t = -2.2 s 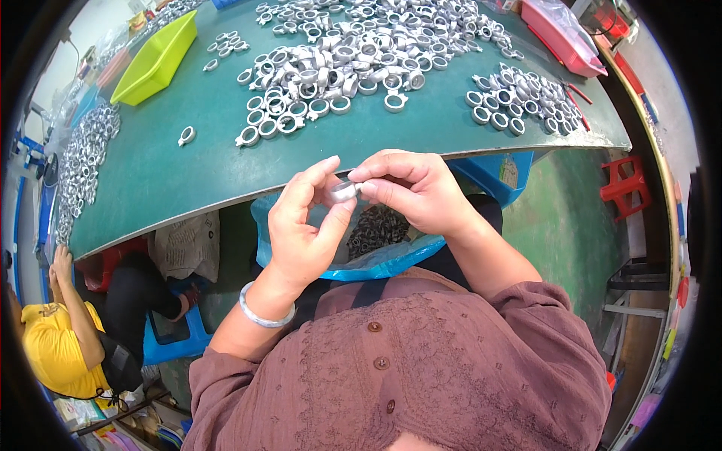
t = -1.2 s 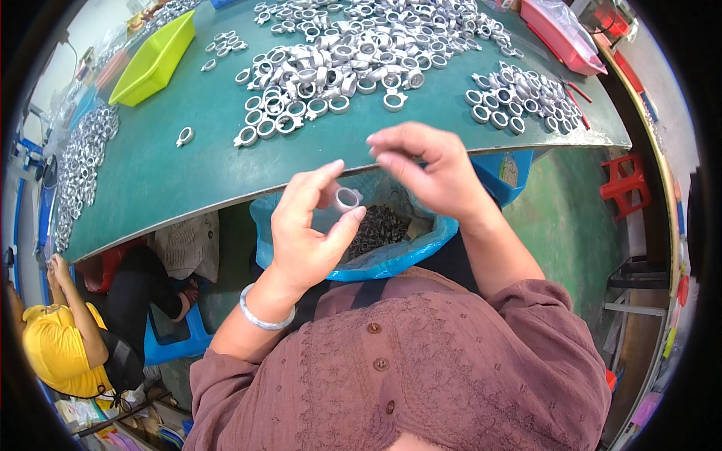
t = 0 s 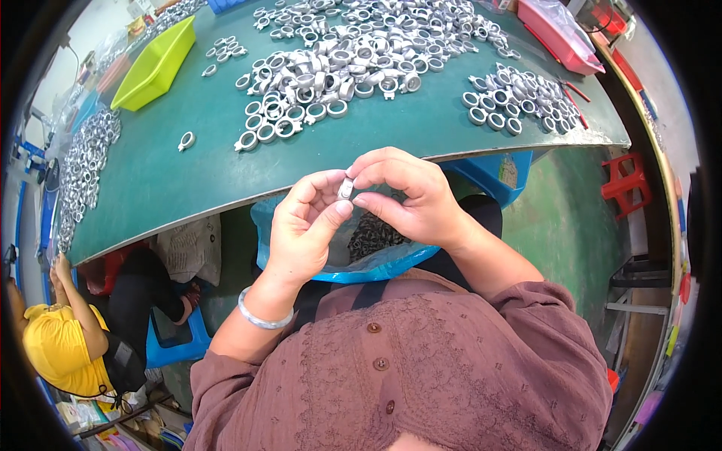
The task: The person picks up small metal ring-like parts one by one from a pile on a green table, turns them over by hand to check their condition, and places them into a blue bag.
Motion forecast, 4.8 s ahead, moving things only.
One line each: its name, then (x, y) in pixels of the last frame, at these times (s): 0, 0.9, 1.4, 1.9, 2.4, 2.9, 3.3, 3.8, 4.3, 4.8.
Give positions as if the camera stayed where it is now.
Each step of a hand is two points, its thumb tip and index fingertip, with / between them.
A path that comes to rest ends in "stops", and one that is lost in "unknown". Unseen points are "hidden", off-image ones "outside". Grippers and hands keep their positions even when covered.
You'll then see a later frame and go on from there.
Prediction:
small silver metal ring: (345, 189) (344, 197) (344, 204) (355, 226) hidden hidden hidden hidden hidden hidden
small silver metal ring: hidden hidden hidden hidden hidden hidden hidden (324, 170) (333, 184) (332, 190)
left hand: (347, 204)/(345, 173) (352, 209)/(333, 169) (355, 214)/(334, 165) (361, 236)/(358, 200) (357, 227)/(352, 200) (352, 217)/(348, 195) (349, 212)/(343, 187) (332, 189)/(327, 160) (341, 200)/(333, 168) (342, 204)/(326, 174)
right hand: (362, 200)/(363, 185) (363, 198)/(354, 183) (367, 201)/(361, 192) (362, 137)/(357, 123) (330, 83)/(325, 74) (333, 88)/(324, 80) (333, 100)/(331, 94) (340, 188)/(335, 170) (345, 195)/(333, 174) (347, 190)/(337, 176)

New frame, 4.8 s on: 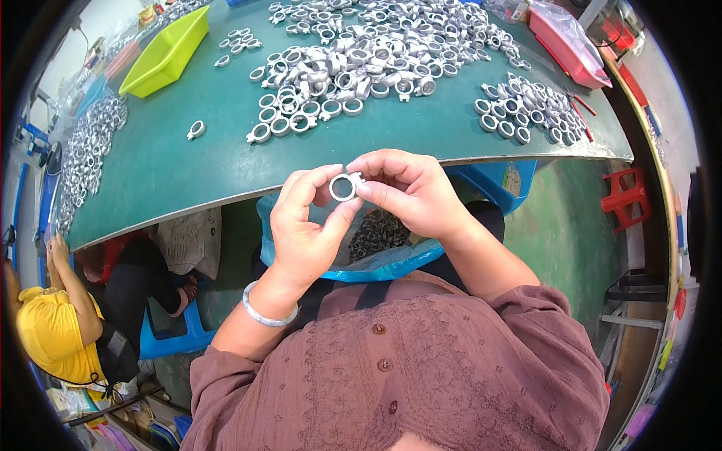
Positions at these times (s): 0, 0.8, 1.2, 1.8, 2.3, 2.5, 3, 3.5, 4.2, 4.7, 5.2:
small silver metal ring: (343, 187) (349, 195) (351, 195) (367, 248) hidden hidden hidden hidden hidden hidden hidden
small silver metal ring: (352, 106) (352, 106) (352, 106) (353, 117) (339, 179) (342, 182) (345, 187) (344, 191) (350, 192) (349, 196) hidden
left hand: (353, 201)/(340, 170) (363, 216)/(344, 168) (357, 209)/(329, 155) (366, 228)/(357, 195) (344, 195)/(338, 161) (351, 199)/(344, 164) (352, 203)/(342, 170) (356, 203)/(340, 170) (363, 208)/(343, 170) (358, 212)/(339, 163) (363, 226)/(358, 193)
right hand: (360, 188)/(351, 173) (370, 194)/(359, 182) (371, 192)/(361, 173) (362, 123)/(360, 118) (362, 190)/(357, 180) (361, 193)/(360, 174) (362, 198)/(357, 176) (363, 190)/(355, 179) (369, 191)/(360, 180) (370, 196)/(358, 170) (346, 120)/(336, 110)

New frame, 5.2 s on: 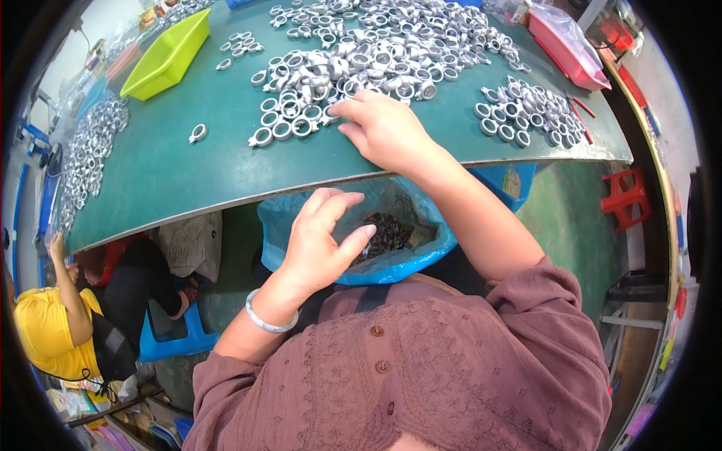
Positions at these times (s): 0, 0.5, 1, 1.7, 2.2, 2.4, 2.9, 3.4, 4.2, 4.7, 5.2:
small silver metal ring: (332, 112) (334, 158) (342, 182) (347, 191) (348, 197) (347, 197) (361, 222) hidden hidden hidden hidden
small silver metal ring: hidden (352, 94) (352, 94) (352, 94) (352, 94) (352, 94) (352, 94) (347, 107) (347, 186) (348, 191) (347, 193)
left hand: (364, 230)/(359, 197) (343, 195)/(325, 152) (347, 199)/(333, 168) (349, 205)/(338, 172) (358, 209)/(339, 170) (356, 211)/(337, 169) (367, 233)/(366, 203) (353, 211)/(347, 182) (355, 202)/(344, 167) (351, 204)/(340, 167) (351, 205)/(330, 157)
right hand: (347, 124)/(338, 114) (348, 167)/(341, 166) (356, 187)/(347, 187) (363, 182)/(352, 180) (368, 193)/(360, 184) (368, 196)/(359, 180) (366, 127)/(356, 110) (358, 112)/(357, 103) (366, 194)/(359, 174) (360, 205)/(354, 179) (364, 198)/(354, 178)

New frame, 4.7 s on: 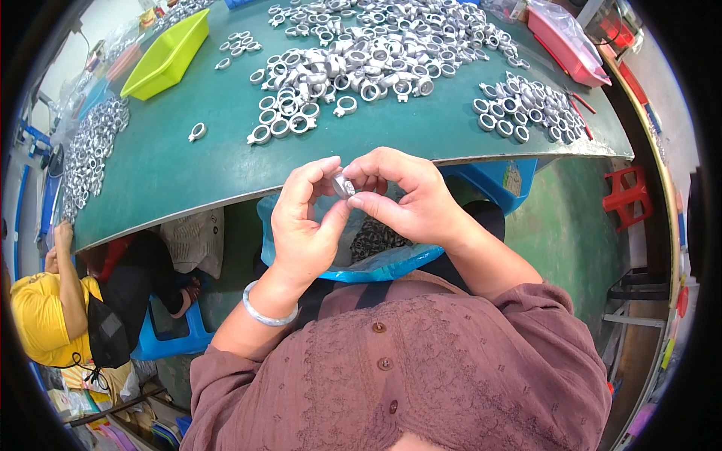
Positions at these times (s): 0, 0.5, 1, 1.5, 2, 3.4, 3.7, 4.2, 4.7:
small silver metal ring: (343, 186) (342, 188) (348, 188) (345, 193) (349, 192) (297, 118) (307, 108) (407, 110) hidden
left hand: (348, 201)/(336, 163) (349, 202)/(327, 153) (358, 208)/(340, 162) (356, 205)/(337, 160) (326, 185)/(353, 187) (278, 129)/(299, 117) (283, 121)/(312, 106) (361, 115)/(389, 119) (393, 152)/(401, 140)
right hand: (357, 200)/(350, 175) (361, 193)/(350, 173) (365, 191)/(354, 174) (367, 196)/(362, 184) (360, 177)/(350, 168) (370, 161)/(352, 153) (376, 159)/(358, 152) (405, 150)/(395, 101) (483, 101)/(486, 90)

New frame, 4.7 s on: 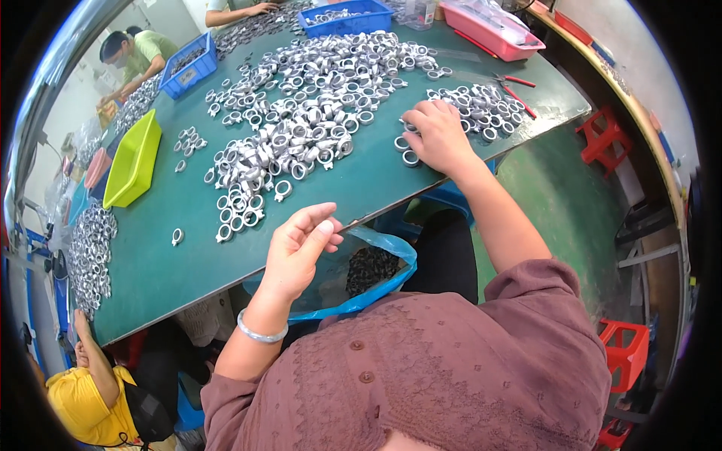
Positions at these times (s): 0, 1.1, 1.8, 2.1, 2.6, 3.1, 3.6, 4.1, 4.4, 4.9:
small silver metal ring: (345, 147) (300, 214) (296, 224) (297, 227) (297, 228) (296, 231) (428, 109) hidden hidden hidden
small silver metal ring: (326, 157) (326, 157) (326, 157) (326, 157) (326, 157) (326, 157) (326, 157) (326, 157) (325, 156) (311, 180)
left hand: (328, 223)/(335, 206) (294, 227)/(294, 208) (274, 232)/(287, 218) (279, 233)/(286, 219) (279, 230)/(289, 220) (278, 228)/(291, 220) (284, 230)/(292, 218) (287, 230)/(294, 218) unknown
right hand: (408, 133)/(408, 121) (307, 208)/(304, 208) (308, 217)/(300, 218) (310, 217)/(301, 221) (309, 217)/(303, 223) (304, 230)/(299, 232) (425, 117)/(431, 111) (370, 126)/(369, 117) (328, 163)/(334, 148) (317, 177)/(308, 170)

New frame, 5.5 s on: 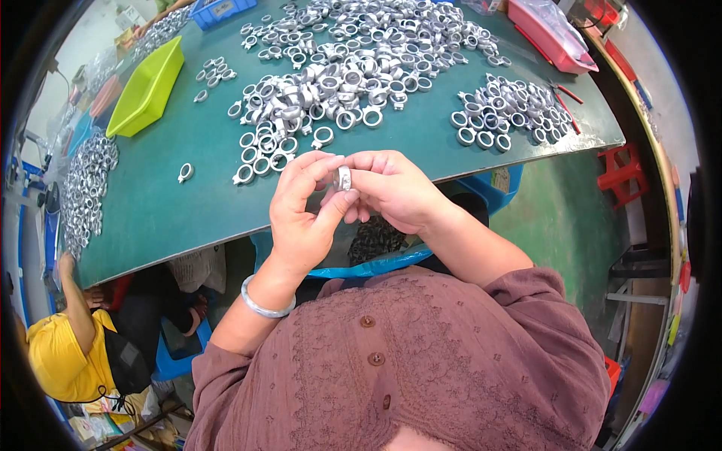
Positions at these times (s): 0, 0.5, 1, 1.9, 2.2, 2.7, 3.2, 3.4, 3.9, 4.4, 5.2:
small silver metal ring: (344, 178) (330, 181) (336, 190) (338, 190) (337, 194) hidden hidden hidden hidden hidden hidden
small silver metal ring: (323, 135) (323, 135) (323, 135) (323, 135) (323, 135) (323, 135) (314, 177) (316, 181) (321, 192) (331, 188) (330, 194)
left hand: (348, 193)/(339, 160) (345, 194)/(331, 169) (351, 201)/(334, 174) (346, 206)/(319, 157) (345, 208)/(315, 158) (359, 244)/(358, 222) (329, 189)/(313, 154) (325, 190)/(314, 159) (337, 199)/(325, 162) (301, 184)/(324, 169) (338, 210)/(308, 162)
right hand: (341, 171)/(328, 179) (349, 179)/(339, 167) (354, 183)/(340, 173) (359, 190)/(345, 168) (358, 194)/(342, 169) (340, 145)/(332, 133) (331, 176)/(325, 179) (336, 182)/(327, 179) (338, 183)/(329, 176) (349, 176)/(337, 171) (354, 193)/(340, 175)

